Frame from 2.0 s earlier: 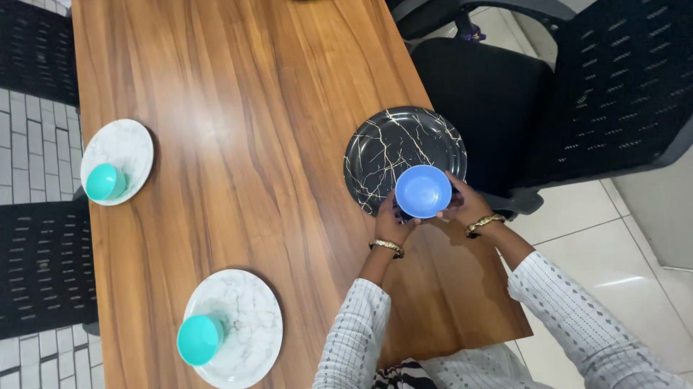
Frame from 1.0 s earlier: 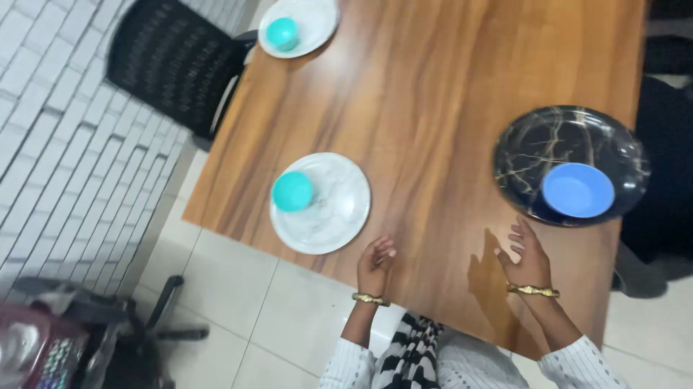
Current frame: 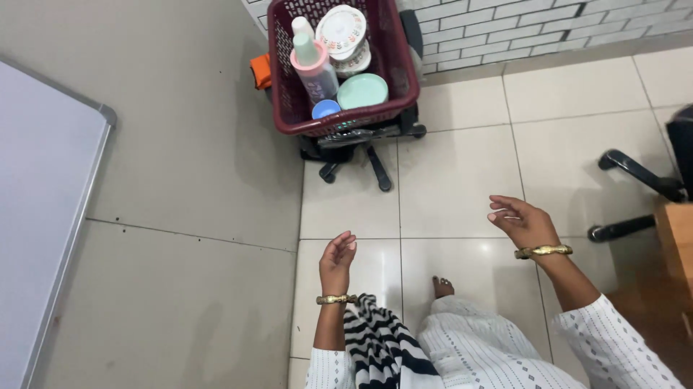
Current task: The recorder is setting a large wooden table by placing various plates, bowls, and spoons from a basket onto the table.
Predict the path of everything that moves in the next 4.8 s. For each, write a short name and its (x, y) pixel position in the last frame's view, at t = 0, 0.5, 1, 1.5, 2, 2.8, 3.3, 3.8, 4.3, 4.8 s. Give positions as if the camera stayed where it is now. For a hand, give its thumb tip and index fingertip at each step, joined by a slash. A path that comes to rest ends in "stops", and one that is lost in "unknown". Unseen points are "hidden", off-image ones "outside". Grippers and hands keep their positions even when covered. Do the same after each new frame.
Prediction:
mint green plate: (363, 92) (363, 92) (361, 103) (372, 130) (372, 130) (413, 69) (604, 242) outside outside outside
left hand: (353, 246)/(349, 234) (331, 115)/(329, 111) (353, 125)/(349, 129) (355, 137)/(347, 141) (354, 143)/(346, 149) (368, 64)/(374, 58) (559, 190)/(580, 179) (662, 257)/(692, 250) outside (682, 250)/outside
right hand: (491, 216)/(492, 198) (392, 89)/(391, 81) (373, 95)/(375, 92) (390, 114)/(395, 115) (388, 108)/(392, 104) (458, 67)/(462, 60) (654, 310)/(674, 308) outside outside outside

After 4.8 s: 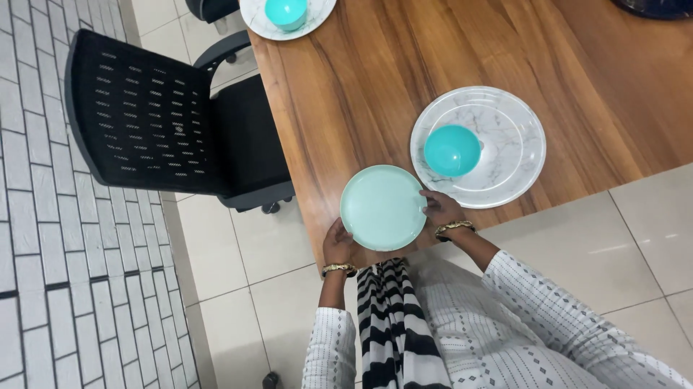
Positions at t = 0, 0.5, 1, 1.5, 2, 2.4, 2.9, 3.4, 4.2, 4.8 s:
mint green plate: (383, 207) (365, 212) stops
left hand: (349, 234)/(341, 217) (333, 305)/(318, 294) outside outside outside outside outside outside outside/(351, 386) (602, 204)/(605, 185)
right hand: (423, 210)/(421, 191) (411, 236)/(398, 225) outside outside outside outside outside outside (481, 365)/(470, 342) outside

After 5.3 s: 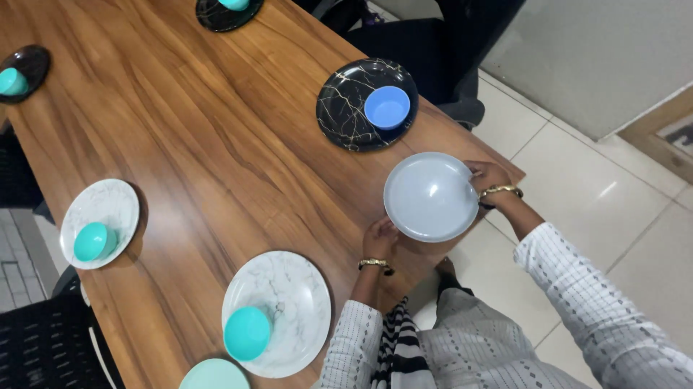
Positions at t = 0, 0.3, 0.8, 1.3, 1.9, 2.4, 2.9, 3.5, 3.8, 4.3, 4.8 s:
grey plate: (431, 197) (424, 175) (425, 162) (426, 160) (409, 185) hidden hidden hidden hidden hidden hidden
left hand: (395, 227)/(393, 218) (394, 219)/(391, 210) (398, 215)/(394, 208) (399, 216)/(393, 208) (335, 364)/(321, 353) outside outside outside outside outside outside
right hand: (469, 179)/(460, 166) (454, 160)/(447, 149) (451, 151)/(445, 141) (454, 150)/(449, 138) (360, 274)/(340, 271) outside outside outside outside outside outside

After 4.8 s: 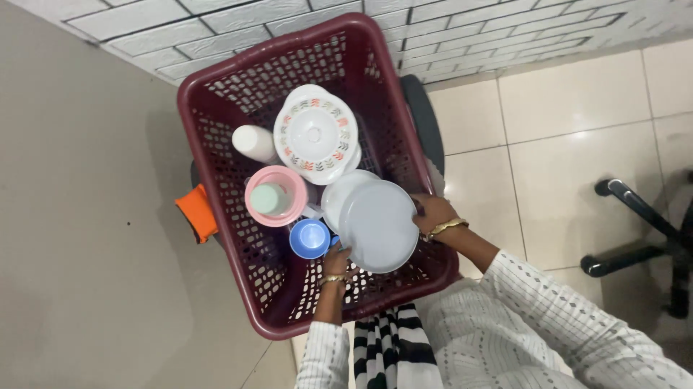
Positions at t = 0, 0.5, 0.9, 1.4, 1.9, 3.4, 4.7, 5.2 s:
grey plate: (379, 226) outside outside outside outside outside outside outside
left hand: (350, 247)/(348, 238) (534, 175)/(531, 160) outside outside outside outside outside outside
right hand: (415, 216)/(408, 194) outside outside outside outside outside outside outside

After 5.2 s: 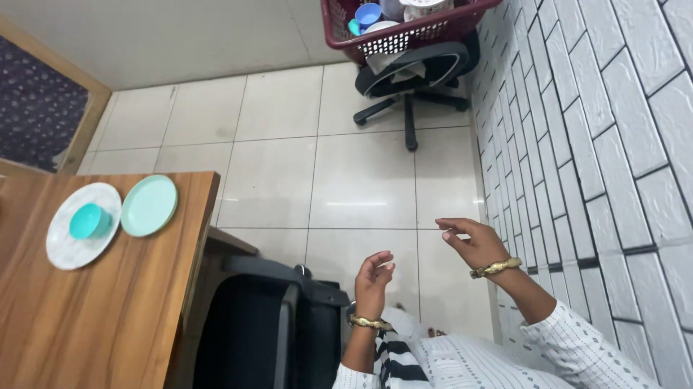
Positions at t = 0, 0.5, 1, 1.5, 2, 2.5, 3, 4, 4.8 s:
plain white plate: (381, 27) (381, 27) (381, 27) (382, 80) (378, 71) (376, 50) (309, 122) outside outside
left hand: (391, 266)/(387, 255) (367, 125)/(367, 120) (357, 56)/(356, 57) (375, 98)/(372, 109) (375, 87)/(373, 102) (345, 55)/(343, 66) (302, 165)/(293, 170) outside outside
right hand: (444, 235)/(438, 221) (421, 101)/(422, 93) (398, 38)/(401, 36) (388, 73)/(393, 60) (389, 57)/(391, 51) (397, 40)/(395, 45) (306, 95)/(299, 101) outside outside

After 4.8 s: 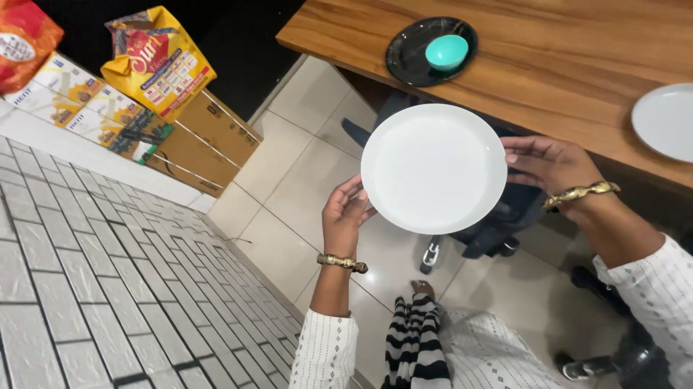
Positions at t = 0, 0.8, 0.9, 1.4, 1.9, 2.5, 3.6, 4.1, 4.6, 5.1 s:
plain white plate: (434, 169) (364, 59) (369, 59) (384, 57) (373, 46) (373, 46) hidden hidden hidden hidden
left hand: (365, 194)/(362, 178) (336, 71)/(338, 63) (343, 70)/(345, 64) (365, 68)/(368, 63) (346, 74)/(346, 64) (447, 256)/(455, 256) outside unknown
right hand: (512, 155)/(500, 145) (399, 71)/(403, 62) (400, 74)/(405, 66) (406, 79)/(416, 70) (428, 79)/(431, 72) outside/(572, 383) outside unknown

